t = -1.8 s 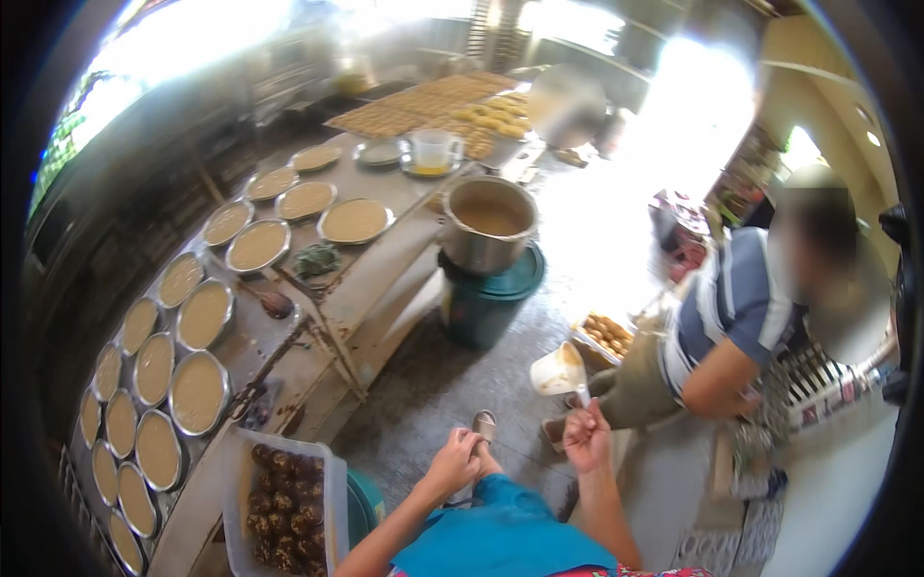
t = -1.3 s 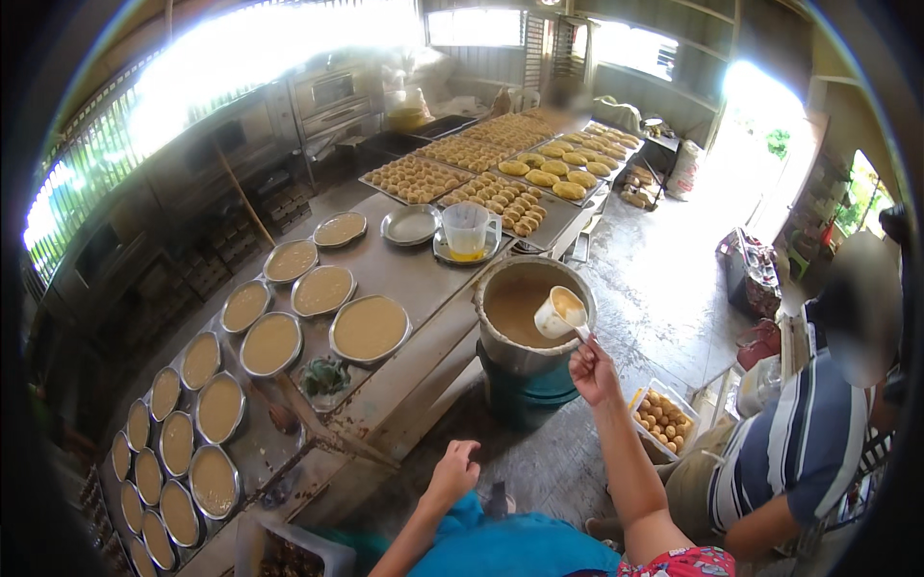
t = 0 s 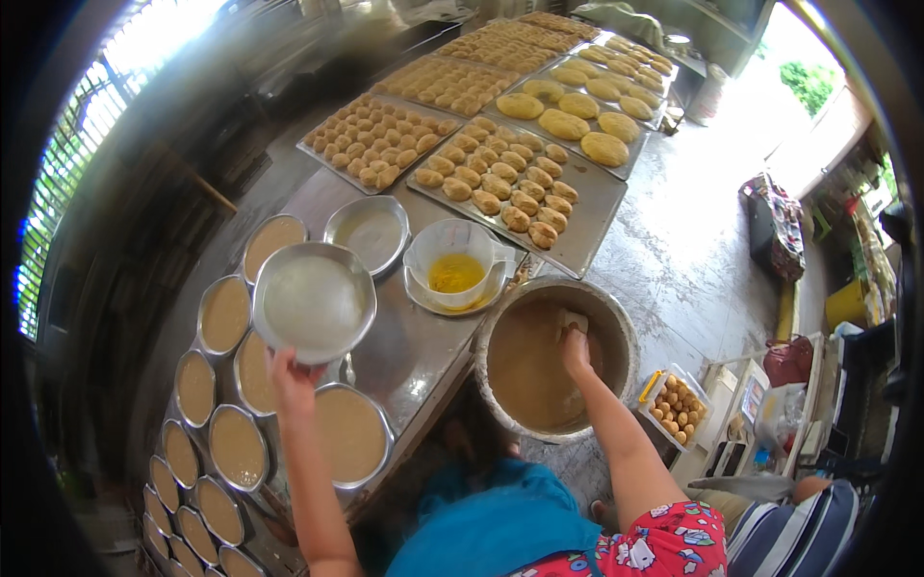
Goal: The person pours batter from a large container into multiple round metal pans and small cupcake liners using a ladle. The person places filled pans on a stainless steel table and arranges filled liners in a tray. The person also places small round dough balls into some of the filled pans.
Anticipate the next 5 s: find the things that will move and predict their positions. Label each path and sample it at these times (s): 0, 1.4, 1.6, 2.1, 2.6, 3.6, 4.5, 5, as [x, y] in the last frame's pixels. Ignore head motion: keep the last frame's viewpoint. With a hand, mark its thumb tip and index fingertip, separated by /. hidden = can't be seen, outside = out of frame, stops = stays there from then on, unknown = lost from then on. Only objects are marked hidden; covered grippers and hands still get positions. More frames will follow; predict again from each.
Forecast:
white plastic measuring scoop: [572, 323] [516, 370] [522, 354] [521, 391] [572, 343] [415, 426] [529, 317] [544, 336]
round metal pan: [313, 301] [423, 435] [414, 449] [442, 441] [473, 432] [401, 439] [425, 403] [395, 434]
left hand: [289, 352]/[282, 331] [412, 487]/[396, 457] [407, 501]/[390, 470] [428, 492]/[413, 460] [458, 480]/[443, 442] [395, 480]/[387, 444] [401, 452]/[404, 428] [384, 491]/[384, 471]
right hand: [564, 332]/[566, 332] [527, 367]/[529, 366] [523, 371]/[522, 371] [556, 380]/[558, 388] [622, 332]/[622, 336] [474, 456]/[454, 458] [577, 337]/[579, 354] [541, 360]/[544, 360]

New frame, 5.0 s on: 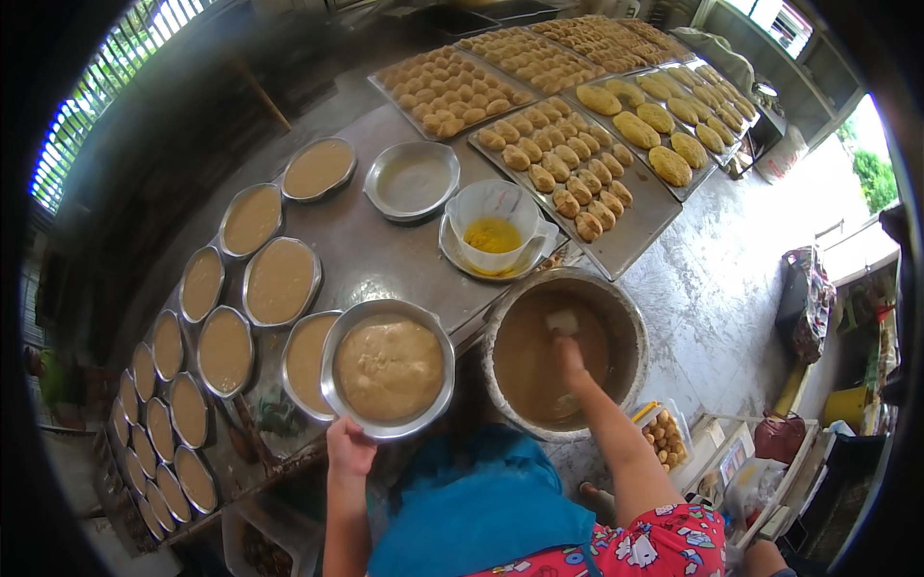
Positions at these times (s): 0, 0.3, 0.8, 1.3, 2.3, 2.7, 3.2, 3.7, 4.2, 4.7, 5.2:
white plastic measuring scoop: [562, 322] [507, 374] [550, 352] [447, 365] [313, 364] [307, 327] [249, 411] outside outside outside [134, 558]
round metal pan: [387, 368] [395, 373] [426, 366] [449, 353] [388, 347] [370, 352] [347, 418] [305, 557] outside outside [162, 525]
left hand: [357, 424]/[363, 404] [365, 431]/[373, 407] [391, 429]/[396, 397] [397, 432]/[399, 388] [314, 422]/[317, 385] [310, 435]/[312, 405] [322, 517]/[311, 487] outside outside outside [161, 571]/[157, 561]
right hand: [552, 344]/[554, 345] [521, 374]/[520, 380] [588, 358]/[588, 358] [502, 391]/[504, 389] [353, 410]/[342, 410] [360, 329]/[359, 341] [286, 391]/[294, 410] outside outside outside [148, 567]/[145, 570]

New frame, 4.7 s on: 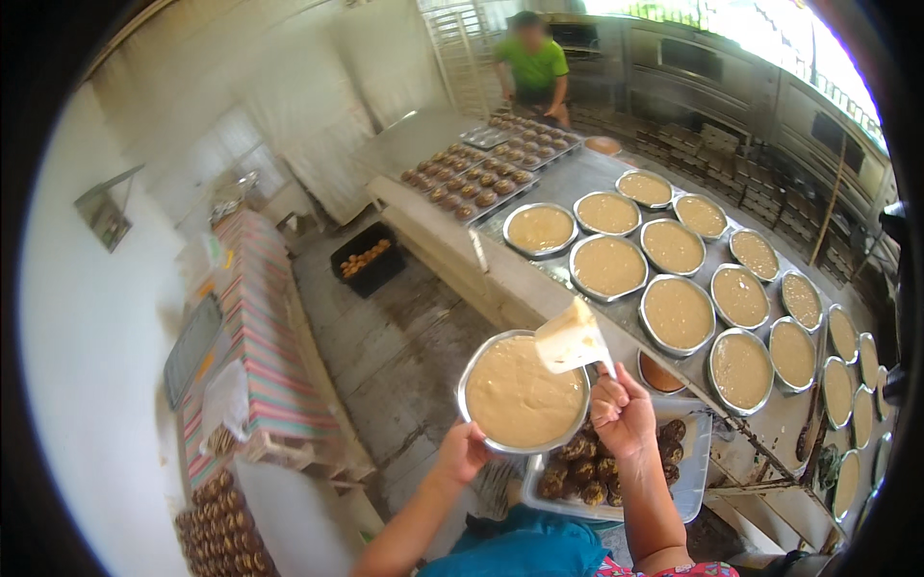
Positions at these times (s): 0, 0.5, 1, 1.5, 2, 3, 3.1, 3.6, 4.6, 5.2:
white plastic measuring scoop: [570, 338] [640, 203] [651, 235] [667, 270] [713, 447] [800, 569] [823, 554] hidden hidden [827, 545]
round metal pan: [523, 391] [558, 244] [589, 189] [593, 188] [586, 158] stops
left hand: [480, 432]/[498, 416] [520, 230]/[535, 226] [564, 173]/[573, 173] [569, 168]/[570, 167] [570, 334]/[590, 307] [720, 465]/[734, 453] [776, 470]/[789, 459] unknown
right hand: [623, 363]/[610, 369] [659, 245]/[650, 232] [665, 264]/[655, 255] [678, 305]/[667, 295] [720, 494]/[711, 491] unknown

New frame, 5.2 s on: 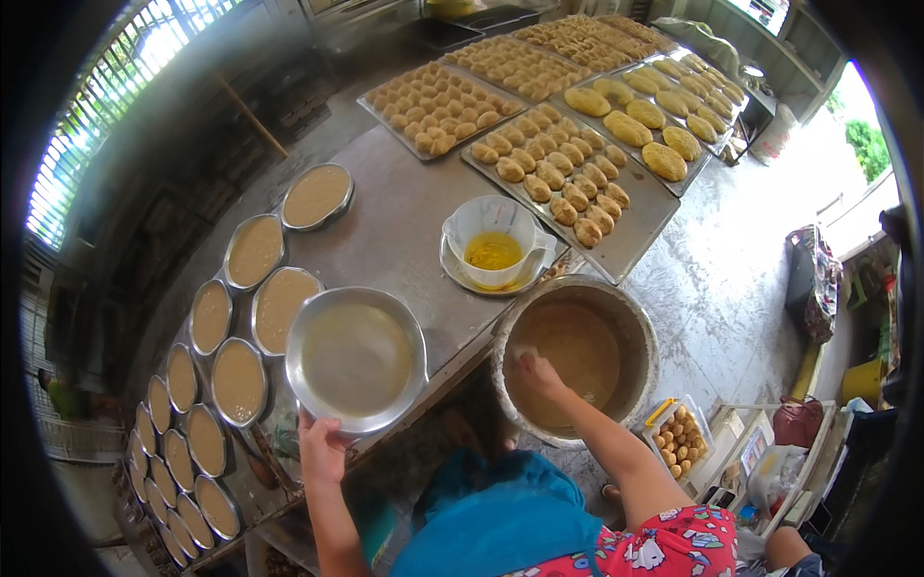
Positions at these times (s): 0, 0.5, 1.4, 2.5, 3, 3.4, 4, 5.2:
white plastic measuring scoop: [523, 358] [551, 356] [520, 368] [611, 299] [533, 373] [538, 369] [538, 381] [585, 322]
round metal pan: [355, 359] [421, 375] [395, 400] [440, 393] [510, 382] [501, 388] [506, 386] [514, 380]
left hand: [331, 423]/[315, 385] [395, 429]/[378, 388] [377, 453]/[359, 414] [416, 443]/[399, 402] [479, 430]/[469, 385] [471, 437]/[462, 392] [473, 433]/[459, 387] [472, 430]/[465, 386]
right hand: [518, 365]/[522, 366] [587, 361]/[588, 366] [524, 385]/[525, 383] [664, 304]/[667, 312] [588, 382]/[587, 376] [588, 426]/[581, 424] [575, 426]/[565, 416] [636, 339]/[643, 350]

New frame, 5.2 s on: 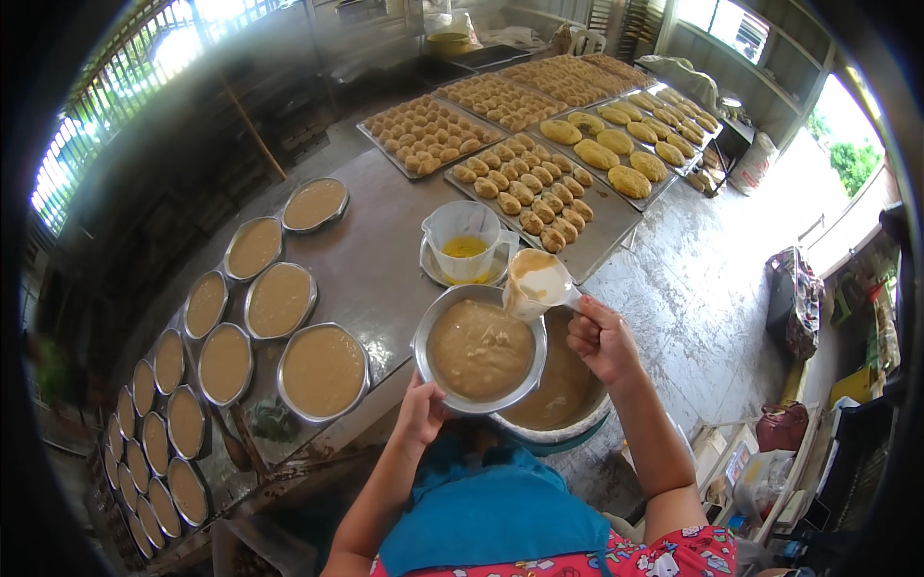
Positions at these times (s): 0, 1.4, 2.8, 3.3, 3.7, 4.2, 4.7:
white plastic measuring scoop: [537, 284] [548, 277] [542, 273] [528, 337] [527, 326] [504, 363] [498, 373]
round metal pan: [479, 348] [477, 356] [468, 356] [427, 366] [394, 375] [410, 374] [410, 383]
left hand: [441, 393]/[437, 357] [428, 397]/[435, 360] [422, 402]/[423, 366] [392, 410]/[389, 378] [361, 419]/[353, 387] [376, 417]/[369, 381] [377, 429]/[370, 394]
right hand: [584, 299]/[591, 309] [591, 270]/[594, 275] [594, 285]/[597, 295] [543, 338]/[546, 338] [518, 353]/[522, 347] [536, 361]/[532, 366] [509, 372]/[511, 378]

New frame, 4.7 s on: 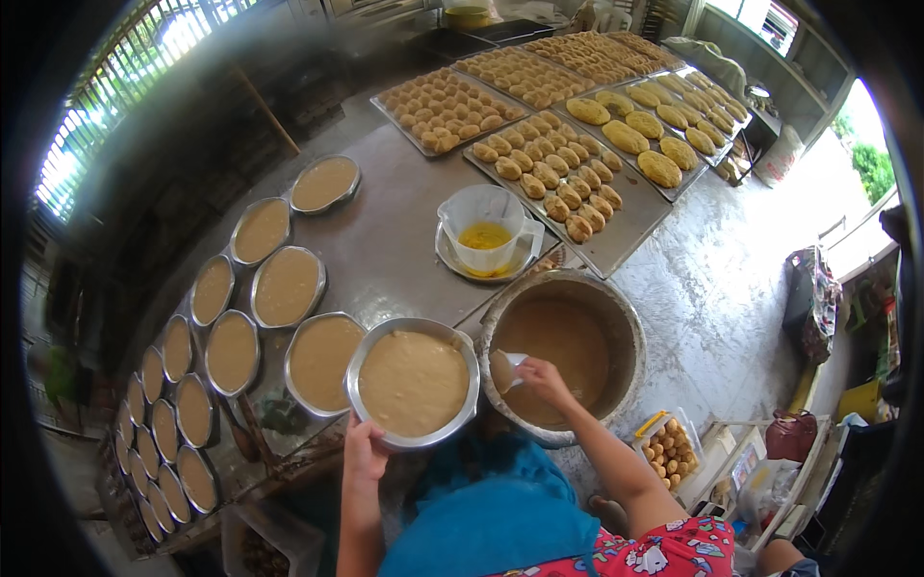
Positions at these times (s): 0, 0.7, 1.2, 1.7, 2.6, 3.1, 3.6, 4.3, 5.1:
white plastic measuring scoop: [507, 369] [556, 329] [430, 384] [429, 339] [434, 336] [368, 282] [346, 250] [313, 252] [494, 195]
round metal pan: [413, 382] [423, 380] [447, 378] [432, 387] [383, 372] [340, 342] [344, 335] [362, 343] [356, 254]
left hand: [377, 431]/[370, 393] [388, 429]/[382, 389] [412, 430]/[405, 384] [398, 440]/[388, 392] [360, 428]/[350, 382] [319, 399]/[311, 360] [321, 392]/[311, 352] [337, 397]/[329, 357] [341, 296]/[350, 280]
right hand: [518, 369]/[520, 375] [604, 330]/[602, 336] [475, 410]/[483, 404] [477, 378]/[486, 370] [485, 320]/[497, 333] [414, 267]/[419, 280] [383, 226]/[389, 236] [353, 224]/[362, 232] [557, 211]/[561, 230]

